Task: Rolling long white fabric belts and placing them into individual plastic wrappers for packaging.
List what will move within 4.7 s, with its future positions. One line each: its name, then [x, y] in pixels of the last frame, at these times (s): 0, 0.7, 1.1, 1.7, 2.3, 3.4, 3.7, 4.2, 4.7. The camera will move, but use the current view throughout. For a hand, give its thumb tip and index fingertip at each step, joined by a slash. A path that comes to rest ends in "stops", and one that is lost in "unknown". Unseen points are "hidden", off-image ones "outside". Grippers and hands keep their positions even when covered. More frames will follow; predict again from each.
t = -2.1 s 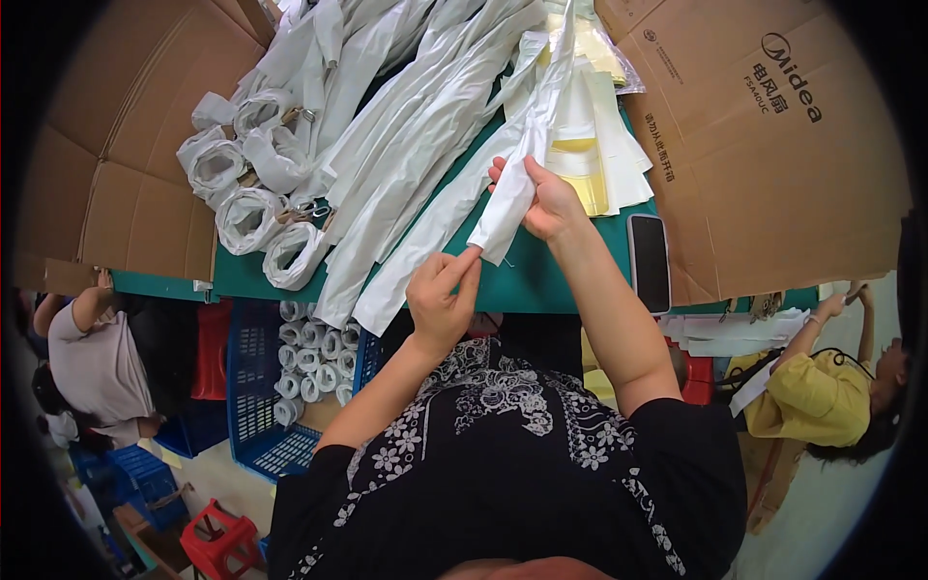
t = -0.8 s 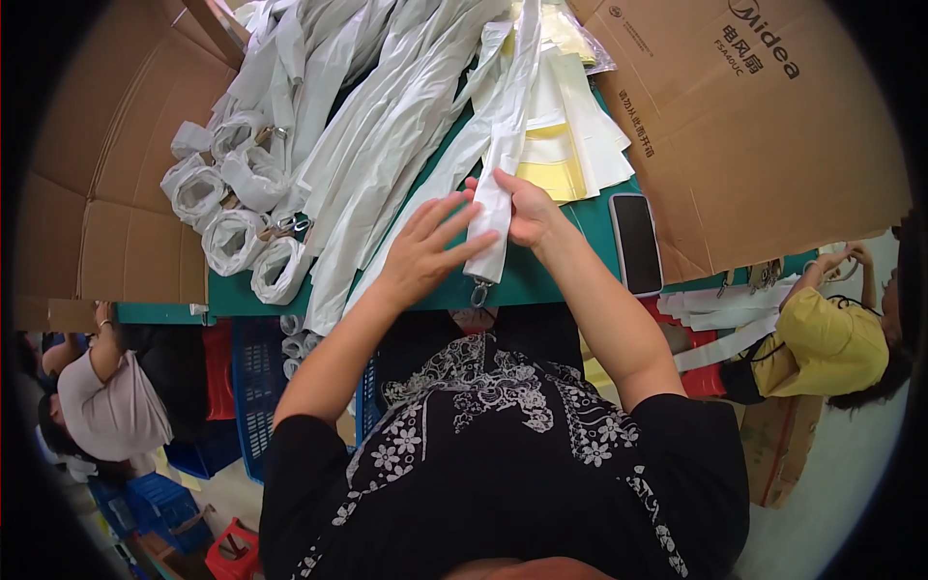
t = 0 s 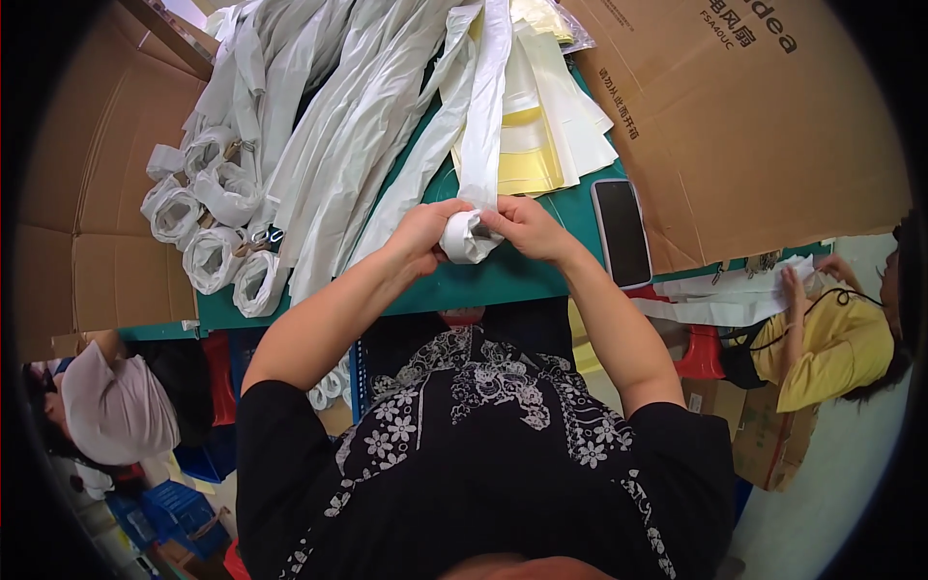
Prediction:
white wrapped belt with metal clasp: [471, 217] [496, 211] [488, 211] [494, 224] [489, 223] [537, 233] [585, 118] [579, 130] [553, 145]
left hand: [466, 205]/[475, 214] [468, 244]/[485, 227] [482, 227]/[484, 224] [489, 271]/[494, 244] [494, 212]/[498, 229] [476, 173]/[487, 193] [520, 154]/[517, 147] [512, 164]/[514, 154] [469, 148]/[474, 127]
right hand: [483, 213]/[472, 214] [500, 221]/[483, 218] [498, 212]/[486, 183] [503, 205]/[477, 205] [493, 219]/[484, 186] [549, 255]/[543, 227] [613, 142]/[590, 122] [598, 150]/[584, 134] [555, 157]/[554, 151]

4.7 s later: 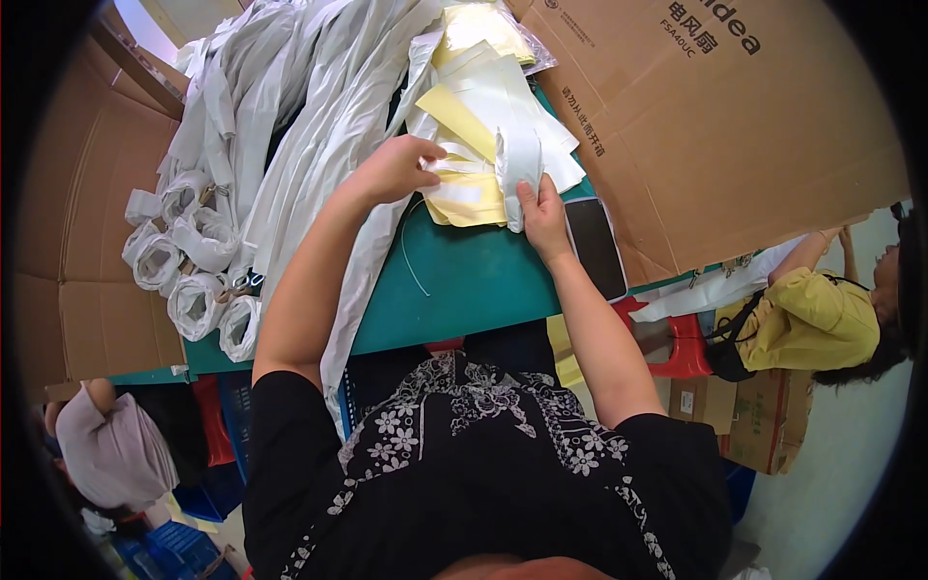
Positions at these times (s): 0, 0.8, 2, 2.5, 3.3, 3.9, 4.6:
white wrapped belt with metal clasp: [518, 170] [482, 177] [439, 194] [413, 228] [436, 291] [457, 292] [445, 299]
white adhesive strip: [458, 190] [455, 201] hidden [439, 221] [436, 256] [449, 279] hidden
left hand: [435, 181]/[439, 159] [460, 204]/[449, 209] [458, 262]/[461, 216] [427, 302]/[451, 214] [426, 272]/[431, 261] [439, 299]/[441, 276] [428, 318]/[443, 304]
right hand: [520, 182]/[519, 175] [498, 189]/[494, 178] [457, 257]/[466, 208] [428, 293]/[458, 216] [451, 298]/[444, 279] [455, 280]/[445, 280] [450, 268]/[437, 284]

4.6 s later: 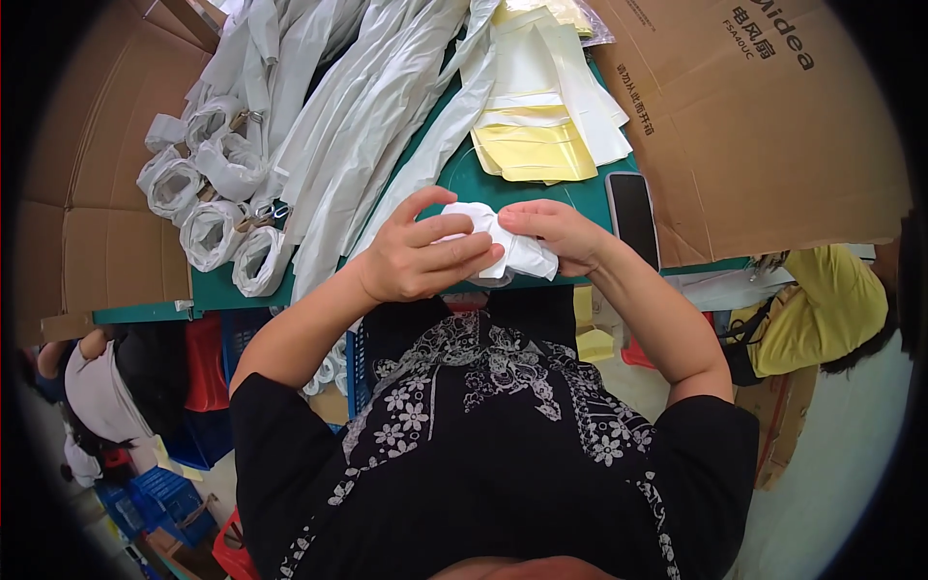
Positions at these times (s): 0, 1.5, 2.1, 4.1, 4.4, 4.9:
white wrapped belt with metal clasp: [493, 244] [153, 108] [154, 141] stops
white wrapped belt with metal clasp: [425, 162] [425, 162] [414, 179] [438, 207] stops
left hand: [473, 261]/[494, 246] [161, 137]/[156, 102] [394, 267]/[377, 234] [384, 324]/[380, 307] [387, 314]/[387, 298] [397, 326]/[404, 318]
right hand: [501, 214]/[483, 229] [537, 149]/[534, 154] [427, 212]/[437, 233] [467, 147]/[446, 146] [461, 150]/[440, 151] [462, 153]/[438, 155]

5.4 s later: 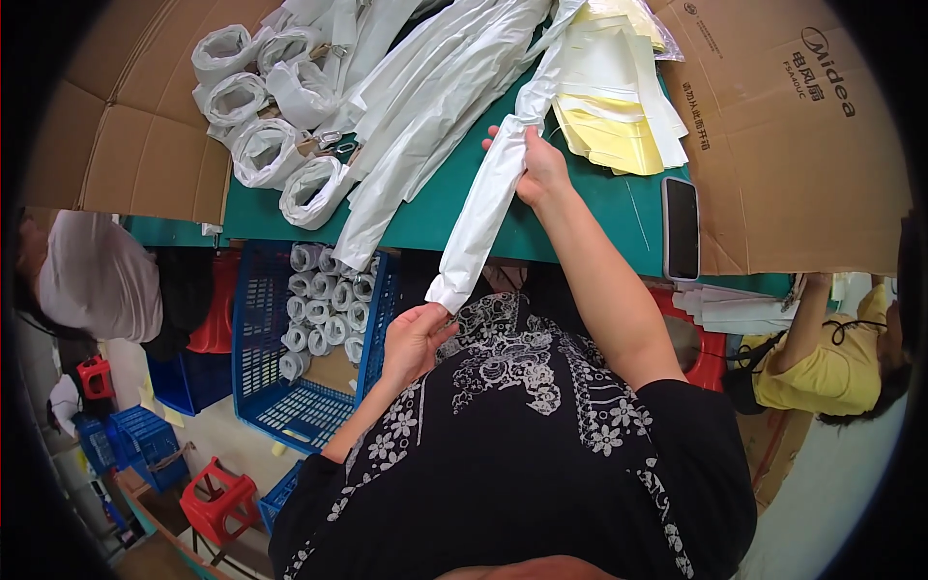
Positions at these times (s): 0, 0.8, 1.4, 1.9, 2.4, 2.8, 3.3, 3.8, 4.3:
white wrapped belt with metal clasp: [497, 177] [519, 154] [429, 1] [491, 48] [579, 64] [591, 133] [575, 178] [573, 170] [594, 171]
left hand: [437, 308]/[443, 307] [485, 225]/[521, 222] [77, 350]/[94, 364] [201, 273]/[216, 285] [547, 156]/[575, 140] [584, 209]/[597, 201] [574, 175]/[578, 184] [562, 130]/[578, 168] [573, 198]/[593, 182]
right hand: [530, 125]/[503, 125] [534, 110]/[506, 106] outside outside [616, 13]/[629, 55] [594, 112]/[575, 112] [600, 155]/[581, 154] [588, 182]/[574, 172] [599, 163]/[581, 151]

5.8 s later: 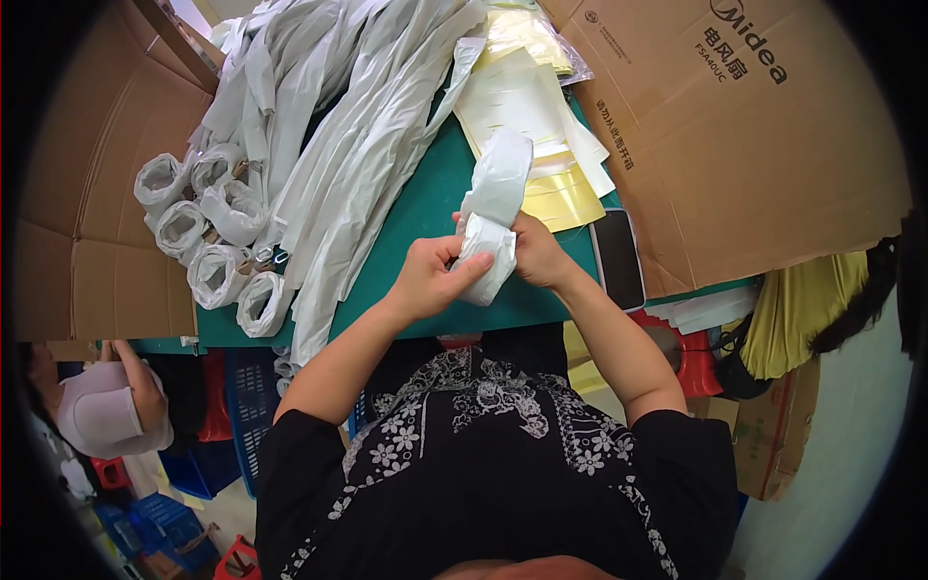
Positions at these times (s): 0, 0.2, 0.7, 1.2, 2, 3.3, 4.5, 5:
white wrapped belt with metal clasp: [489, 244] [492, 246] [491, 262] [494, 246] [601, 157] [521, 200] [540, 197] [542, 205]
white adhesive strip: hidden hidden hidden hidden [543, 174] [485, 220] [498, 219] [504, 237]
left hand: [488, 264]/[488, 263] [492, 254]/[494, 261] [496, 248]/[500, 251] [472, 215]/[495, 221] [532, 153]/[527, 147] [507, 215]/[488, 219] [447, 259]/[450, 211] [435, 268]/[450, 222]
right hand: [479, 255]/[464, 212] [479, 255]/[468, 215] [499, 226]/[489, 209] [508, 280]/[513, 253] [633, 180]/[610, 157] [531, 222]/[530, 191] [563, 202]/[543, 196] [563, 205]/[549, 201]

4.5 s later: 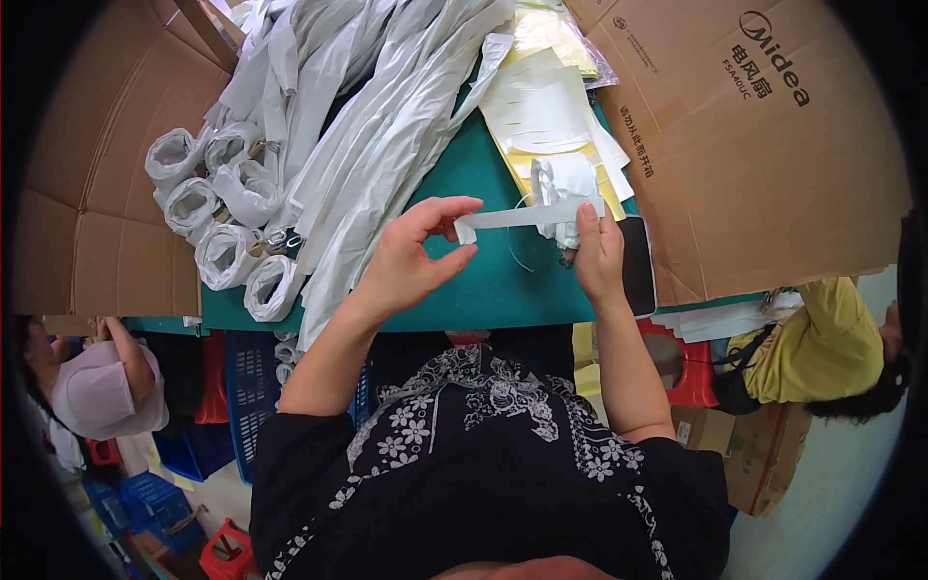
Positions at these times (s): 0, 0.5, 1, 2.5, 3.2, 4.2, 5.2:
white wrapped belt with metal clasp: [564, 197] [566, 205] [561, 201] [490, 200] [473, 197] [484, 274] [489, 297]
white adhesive strip: [522, 216] [526, 234] [544, 232] hidden [488, 208] [485, 225] [494, 298]
left hand: [469, 252]/[477, 205] [455, 261]/[473, 216] [455, 208]/[445, 188] [492, 255]/[500, 225] [461, 245]/[486, 202] [486, 272]/[479, 264] [473, 317]/[494, 294]
right hand: [587, 203]/[566, 196] [588, 206]/[572, 201] [564, 216]/[562, 205] [495, 259]/[518, 246] [484, 253]/[493, 229] [498, 268]/[494, 261] [500, 272]/[490, 282]

